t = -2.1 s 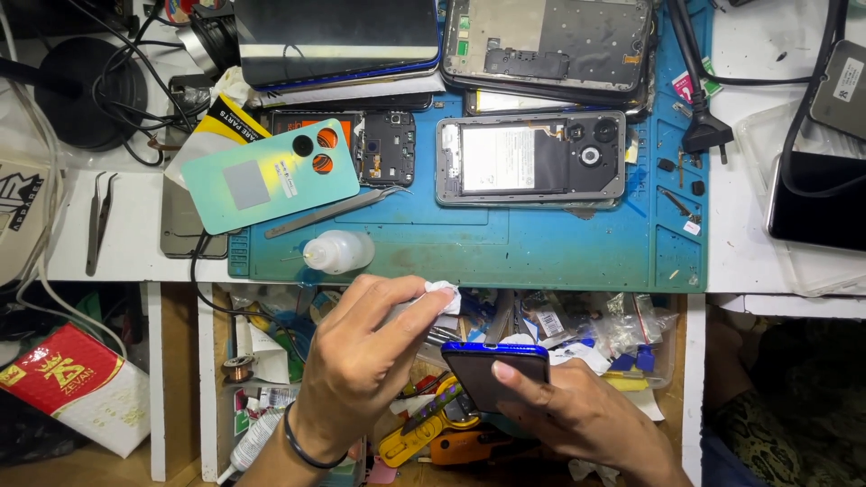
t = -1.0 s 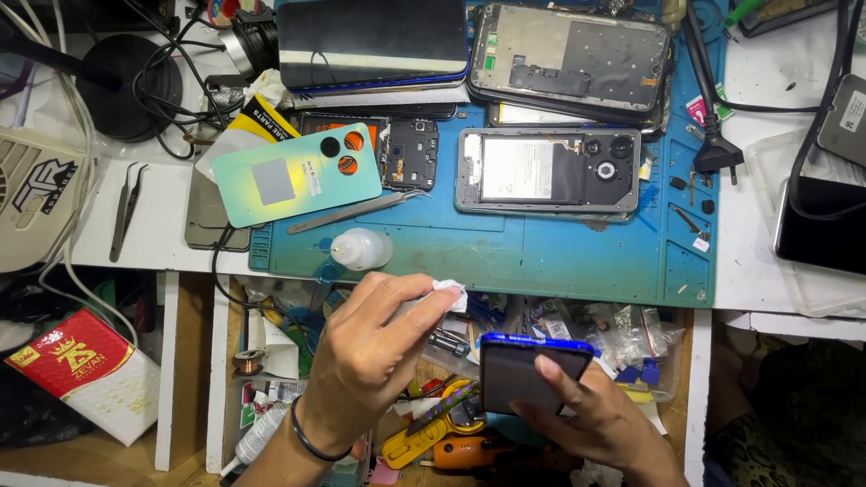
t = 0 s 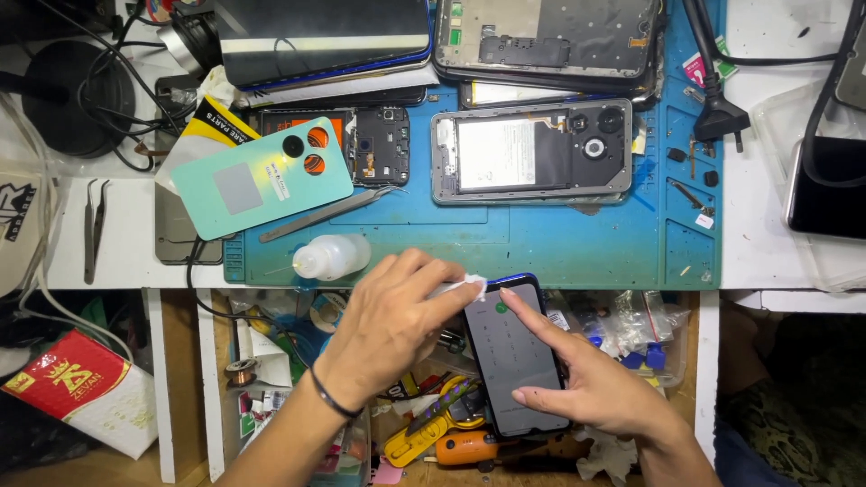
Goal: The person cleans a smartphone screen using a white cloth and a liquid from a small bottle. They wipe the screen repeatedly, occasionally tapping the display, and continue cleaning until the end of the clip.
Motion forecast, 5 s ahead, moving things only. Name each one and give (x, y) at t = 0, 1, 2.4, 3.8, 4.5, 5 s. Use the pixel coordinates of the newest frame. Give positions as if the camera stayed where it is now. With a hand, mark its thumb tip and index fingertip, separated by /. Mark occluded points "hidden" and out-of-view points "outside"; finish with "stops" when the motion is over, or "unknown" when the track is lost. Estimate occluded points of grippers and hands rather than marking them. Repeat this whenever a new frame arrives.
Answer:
white cleaning tissue: (468, 287) (534, 273) (445, 304) (448, 314) (425, 300) (468, 292)
left hand: (449, 294)/(477, 282) (519, 289)/(532, 280) (433, 318)/(448, 295) (432, 327)/(449, 299) (415, 317)/(428, 288) (446, 298)/(468, 281)
right hand: (512, 392)/(503, 294) (514, 394)/(514, 301) (498, 404)/(503, 287) (498, 410)/(501, 288) (515, 392)/(504, 292) (519, 387)/(506, 293)

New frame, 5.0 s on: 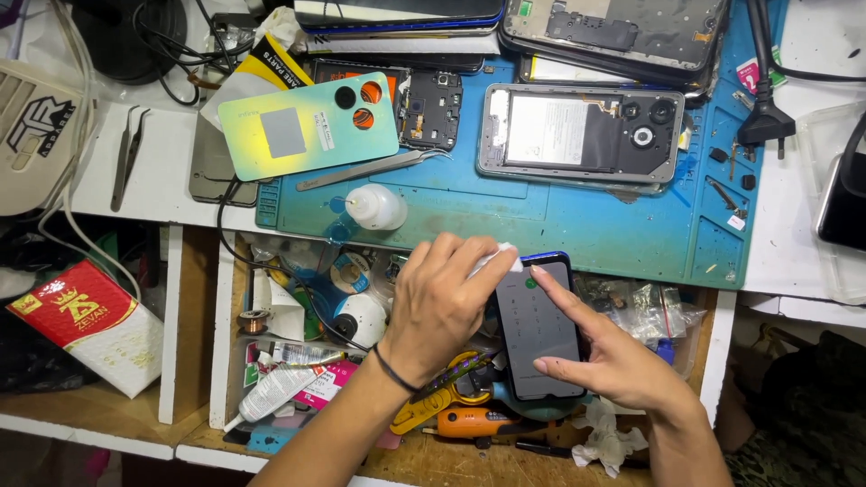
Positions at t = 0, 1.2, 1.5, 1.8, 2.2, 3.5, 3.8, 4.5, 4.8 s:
blue-edged smartphone: (540, 326) (539, 329) (536, 330) (540, 330) (540, 339) (539, 330) (530, 368) (537, 348) (539, 350)
white cleaning tissue: (506, 258) (526, 260) (523, 263) (540, 258) (577, 256) (444, 305) (440, 312) (432, 325) (437, 320)
left hand: (484, 262)/(508, 249) (506, 264)/(530, 255) (499, 262)/(529, 257) (514, 261)/(544, 255) (556, 271)/(561, 264) (436, 314)/(440, 292) (434, 314)/(452, 284) (443, 328)/(422, 307) (419, 323)/(395, 317)
right hand: (537, 362)/(533, 271) (538, 363)/(528, 281) (538, 363)/(525, 282) (539, 364)/(527, 283) (536, 366)/(535, 282) (541, 373)/(535, 287) (529, 406)/(536, 354) (537, 393)/(546, 320) (539, 395)/(549, 322)

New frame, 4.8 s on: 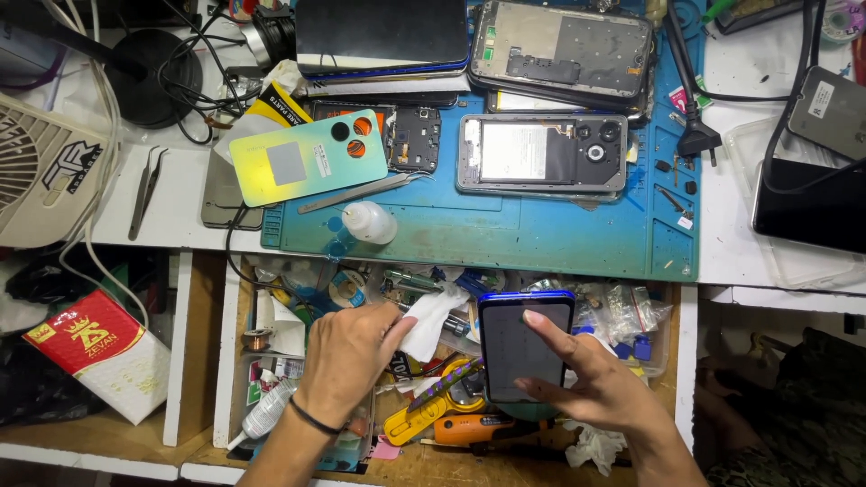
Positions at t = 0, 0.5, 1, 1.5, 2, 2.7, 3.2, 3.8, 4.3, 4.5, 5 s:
blue-edged smartphone: (525, 346) (518, 358) (510, 363) (515, 359) (556, 316) (520, 348) (513, 354) (531, 349) (541, 350) (550, 350) (587, 309)
left hand: (413, 326)/(391, 321) (487, 326)/(497, 293) (511, 326)/(508, 329) (518, 254)/(524, 295) (467, 274)/(483, 265) (497, 291)/(517, 283) (529, 310)/(517, 318) (464, 240)/(517, 259) (522, 302)/(534, 305) (523, 326)/(546, 295) (382, 270)/(460, 277)
right hand: (529, 391)/(532, 319) (519, 392)/(519, 343) (518, 393)/(507, 348) (519, 395)/(515, 337) (544, 359)/(571, 263) (517, 388)/(524, 323) (516, 389)/(505, 334) (522, 386)/(542, 338) (526, 391)/(563, 329) (535, 396)/(575, 320) (566, 361)/(633, 260)

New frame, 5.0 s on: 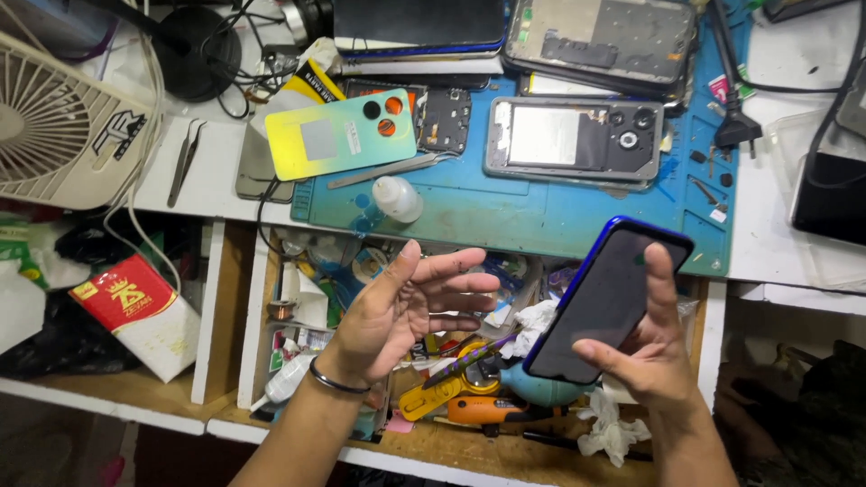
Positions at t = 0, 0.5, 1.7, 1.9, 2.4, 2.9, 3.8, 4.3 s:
blue-edged smartphone: (608, 300) (673, 275) (626, 280) (622, 282) (632, 275) (646, 268) (648, 270) (632, 276)
red tape dispenser: hidden hidden hidden hidden outside outside outside (67, 304)
left hand: (409, 246)/(483, 259) (508, 362)/(517, 353) (548, 348)/(548, 352) (552, 351)/(554, 354) (550, 338)/(545, 336) (451, 385)/(467, 337) outside outside
right hand: (583, 351)/(658, 253) (636, 319)/(754, 227) (597, 320)/(694, 222) (595, 325)/(690, 224) (605, 313)/(689, 215) (614, 309)/(709, 209) (621, 312)/(711, 212) (610, 321)/(690, 219)

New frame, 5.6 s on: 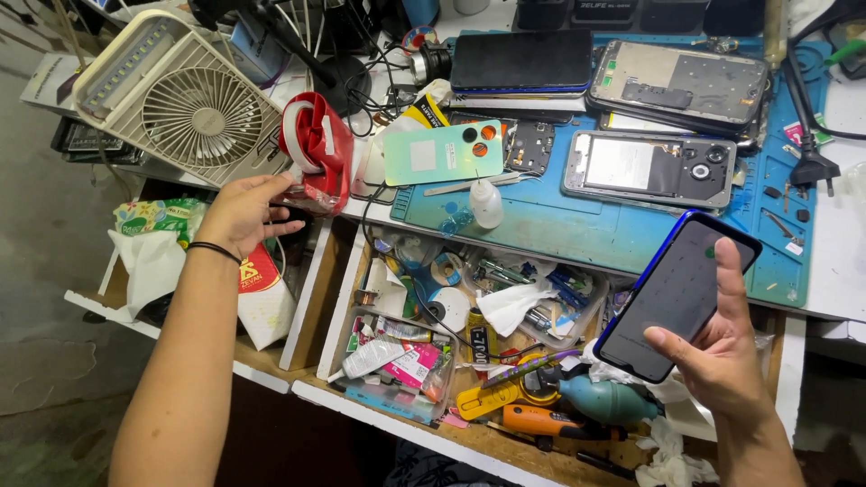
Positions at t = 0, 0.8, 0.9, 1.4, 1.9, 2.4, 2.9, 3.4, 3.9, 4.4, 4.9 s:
blue-edged smartphone: (677, 296) (681, 295) (680, 296) (681, 294) (681, 296) (658, 303) (594, 337) (580, 344) (574, 347) (575, 351) (573, 355)
left hand: (292, 172)/(295, 183) (292, 178)/(292, 178) (291, 178)/(292, 179) (293, 197)/(292, 202) (281, 193)/(277, 198) (299, 195)/(297, 186) (299, 215)/(253, 188) (546, 279)/(528, 226) (550, 288)/(519, 227) (539, 290)/(514, 228) (550, 267)/(544, 272)
right hand: (657, 335)/(727, 243) (661, 335)/(730, 244) (661, 335)/(731, 244) (662, 334)/(732, 243) (662, 336)/(731, 244) (642, 344)/(699, 248) (587, 376)/(606, 284) (579, 387)/(580, 303) (573, 391)/(571, 307) (576, 394)/(570, 312) (576, 396)/(568, 317)

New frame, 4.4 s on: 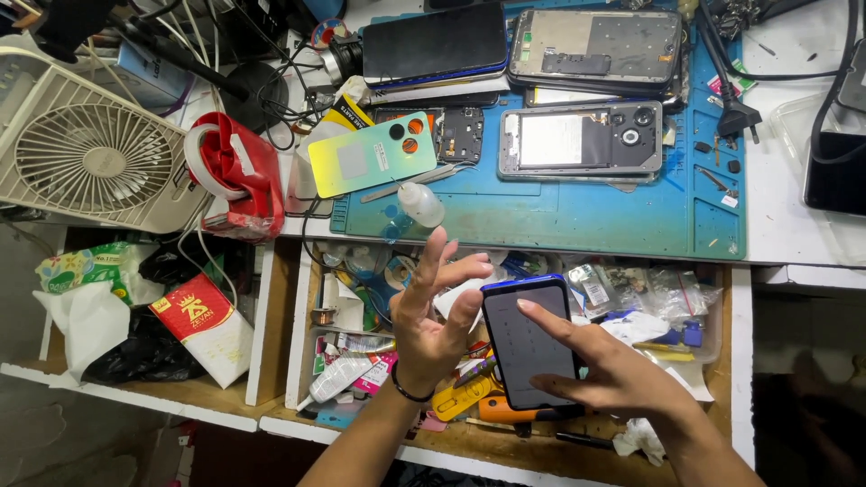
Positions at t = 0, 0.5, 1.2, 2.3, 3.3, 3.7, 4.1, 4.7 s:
blue-edged smartphone: (532, 342) (531, 347) (529, 346) (522, 363) (544, 348) (553, 341) (557, 321) (562, 314)
left hand: (476, 296)/(439, 236) (483, 270)/(485, 271) (492, 302)/(484, 300) (481, 316)/(475, 322) (486, 290)/(489, 262) (509, 289)/(525, 233) (193, 224)/(190, 219) (210, 203)/(224, 212)
right hand: (539, 385)/(521, 304) (540, 387)/(520, 310) (538, 387)/(516, 312) (532, 400)/(506, 347) (550, 389)/(542, 319) (553, 384)/(539, 294) (551, 363)/(553, 266) (554, 353)/(563, 251)

